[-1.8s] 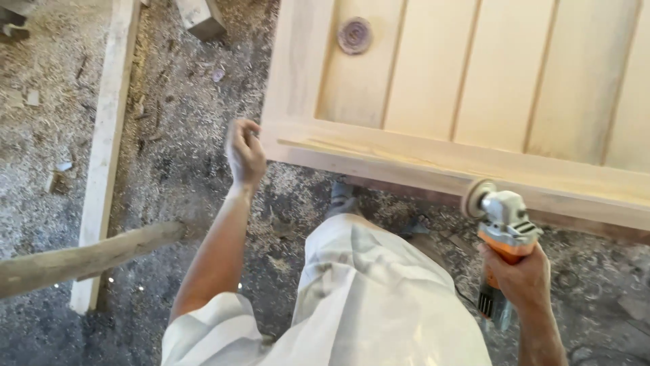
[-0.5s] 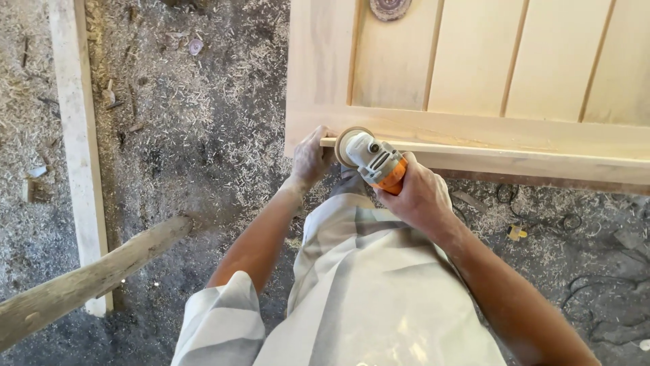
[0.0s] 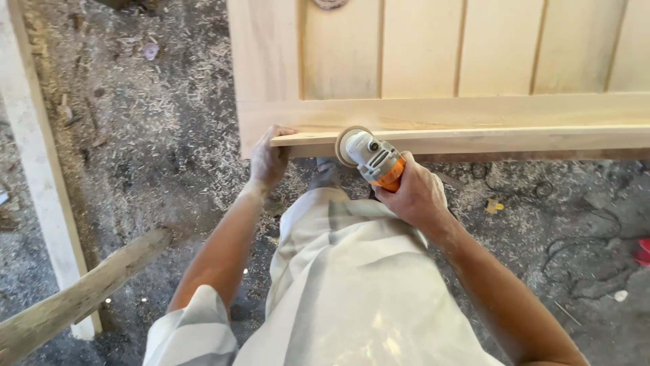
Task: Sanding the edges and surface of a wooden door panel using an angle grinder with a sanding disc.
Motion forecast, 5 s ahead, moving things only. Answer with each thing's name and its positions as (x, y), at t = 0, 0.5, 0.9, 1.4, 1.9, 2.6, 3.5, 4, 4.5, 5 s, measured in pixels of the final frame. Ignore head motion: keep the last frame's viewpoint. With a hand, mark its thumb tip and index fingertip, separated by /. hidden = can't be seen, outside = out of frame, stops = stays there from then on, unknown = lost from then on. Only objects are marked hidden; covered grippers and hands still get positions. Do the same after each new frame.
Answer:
orange and silver angle grinder: (382, 167) (451, 157) (498, 149) (548, 147) (592, 139) (640, 131) outside outside outside (638, 134)
long thin wooden plank: (518, 139) (575, 131) (612, 124) outside outside outside (590, 104) (601, 109) (585, 118) (593, 125)
left hand: (293, 139)/(291, 134) (304, 130)/(302, 128) (307, 124)/(301, 123) (304, 126)/(298, 123) (297, 122)/(291, 115) (306, 136)/(292, 113) (454, 128)/(446, 123) (442, 118)/(445, 113) (475, 124)/(476, 112) (532, 123)/(524, 115)
right hand: (375, 188)/(396, 170) (443, 179)/(464, 162) (490, 170)/(513, 155) (540, 168)/(565, 155) (582, 162)/(611, 149) (625, 154)/outside outside outside outside (644, 154)/outside

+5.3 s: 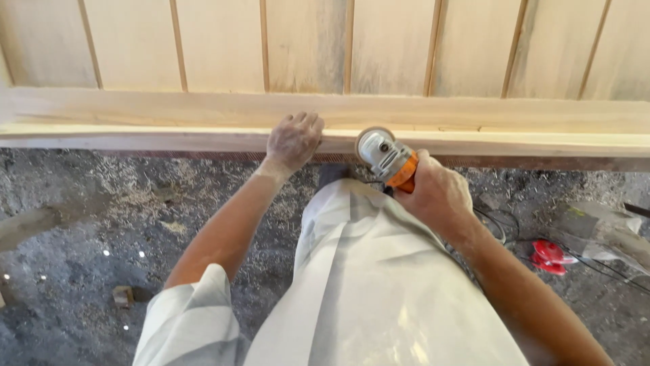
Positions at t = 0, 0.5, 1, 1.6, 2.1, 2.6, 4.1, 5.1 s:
orange and silver angle grinder: (395, 166) (444, 174) (482, 173) (519, 174) (548, 172) (600, 171) outside (535, 274)
long thin wooden plank: (406, 140) (383, 141) (387, 140) (374, 135) (347, 128) (337, 130) (333, 131) (266, 137)
left hand: (323, 132)/(314, 129) (313, 138)/(309, 127) (369, 139)/(368, 132) (354, 134)/(347, 129) (318, 130)/(314, 122) (300, 135)/(299, 127) (290, 128)/(292, 117) (311, 154)/(309, 108)
right hand: (395, 188)/(416, 172) (443, 200)/(465, 181) (482, 200)/(503, 182) (513, 200)/(541, 182) (535, 195)/(565, 181) (582, 189)/(610, 178) outside (521, 270)/(524, 264)

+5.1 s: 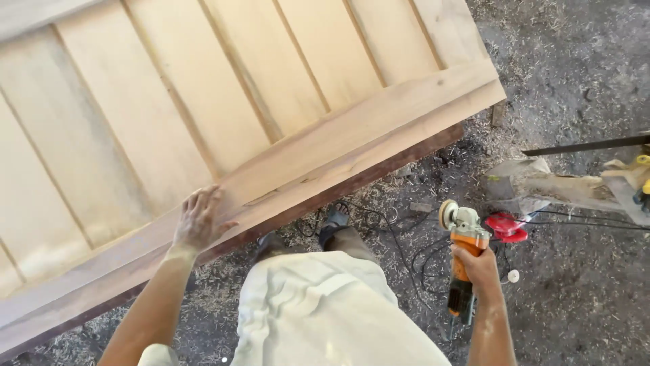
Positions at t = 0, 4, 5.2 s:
orange and silver angle grinder: (467, 247) hidden (248, 266)
long thin wooden plank: (193, 226) (201, 205) (177, 244)
left hand: (237, 225)/(220, 191) (193, 196)/(196, 188) outside
right hand: (453, 249)/(457, 243) (394, 271)/(397, 261) (240, 293)/(244, 270)

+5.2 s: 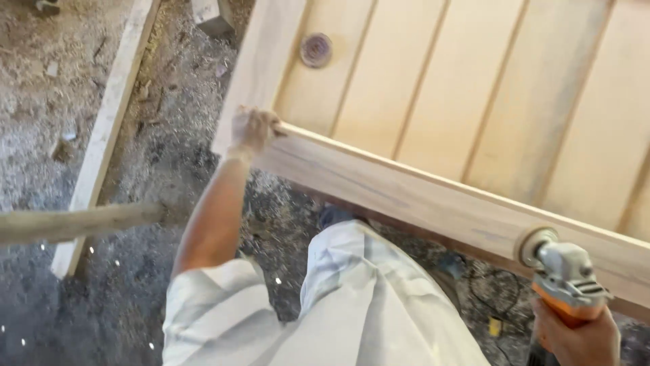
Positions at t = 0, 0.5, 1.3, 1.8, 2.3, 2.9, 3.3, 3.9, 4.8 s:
orange and silver angle grinder: (569, 295) (323, 188) (251, 157) (261, 162) (292, 177) (358, 208) (388, 224) (439, 251) (528, 333)
long thin wooden plank: (477, 216) (400, 215) (364, 213) (375, 208) (401, 218) (442, 232) (459, 239) (482, 244) (470, 228)
left hand: (282, 138)/(277, 133) (264, 150)/(263, 146) (259, 150)/(258, 142) (259, 143)/(258, 137) (257, 140)/(256, 133) (266, 137)/(260, 134) (259, 136)/(252, 133) (253, 131)/(244, 128) (243, 133)/(243, 126)
right hand: (535, 307)/(549, 291) (309, 203)/(331, 183) (242, 175)/(263, 160) (252, 179)/(274, 162) (285, 195)/(305, 184) (342, 223)/(368, 217) (370, 237)/(396, 232) (417, 262)/(449, 257) (502, 318)/(526, 320)

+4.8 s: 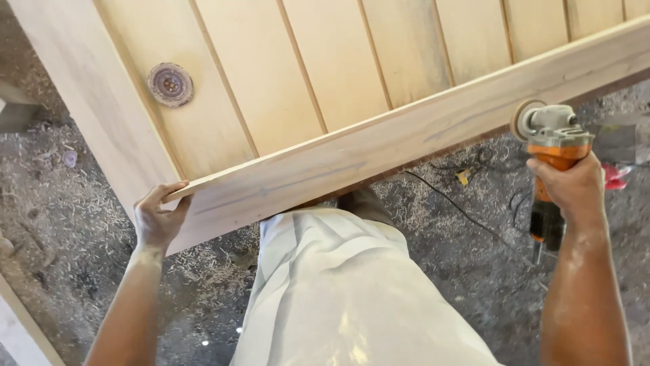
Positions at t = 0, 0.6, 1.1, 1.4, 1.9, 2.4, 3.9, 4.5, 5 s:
orange and silver angle grinder: (557, 158) (527, 194) (476, 146) (446, 135) (457, 129) (485, 129) (459, 139) (510, 124) (566, 105)
long thin wooden plank: (457, 110) (452, 104) (463, 106) (459, 110) (466, 106) (443, 125) (437, 129) (423, 137) (436, 133)
left hand: (190, 193)/(184, 187) (294, 145)/(278, 151) (374, 125)/(355, 136) (373, 125)/(360, 139) (372, 125)/(358, 138) (378, 131)/(362, 142) (368, 131)/(357, 148) (374, 128)/(363, 143) (417, 119)/(404, 130)
right hand: (531, 162)/(546, 148) (504, 200)/(524, 187) (471, 168)/(490, 150) (452, 160)/(465, 137) (463, 154)/(475, 129) (489, 151)/(503, 126) (472, 159)/(480, 133) (519, 146)/(529, 117) (567, 131)/(585, 104)

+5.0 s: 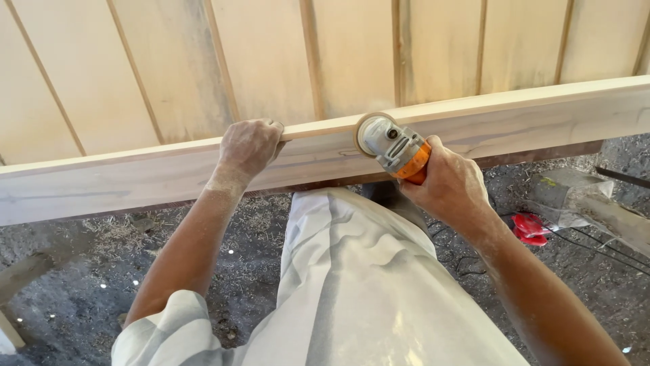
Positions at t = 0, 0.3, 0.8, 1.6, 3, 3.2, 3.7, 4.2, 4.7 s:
orange and silver angle grinder: (404, 156) (425, 151) (450, 143) (507, 138) (494, 135) (502, 138) (551, 129) (570, 127) (622, 120)
long thin wooden plank: (305, 153) (313, 151) (311, 148) (338, 142) (325, 139) (315, 145) (301, 143) (270, 150) (261, 146)
left hand: (285, 133)/(269, 142) (302, 130)/(286, 137) (317, 127)/(301, 132) (358, 124)/(346, 126) (352, 108)/(335, 124) (340, 113)/(327, 124) (313, 124)/(310, 114) (280, 134)/(281, 123) (270, 134)/(272, 120)
right hand: (400, 183)/(423, 159) (423, 178)/(445, 156) (447, 170)/(470, 148) (500, 165)/(529, 142) (485, 164)/(511, 138) (500, 164)/(524, 137) (541, 151)/(572, 131) (557, 153)/(588, 133) (601, 144)/(640, 125)

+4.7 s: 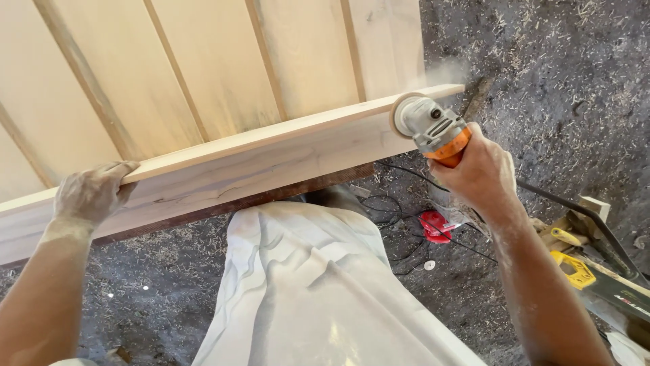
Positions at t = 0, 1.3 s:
orange and silver angle grinder: (443, 137) (476, 209)
long thin wooden plank: (127, 196) (90, 202)
left hand: (136, 183)/(138, 168) (181, 204)/(159, 160)
right hand: (431, 162)/(458, 141) (458, 214)/(473, 204)

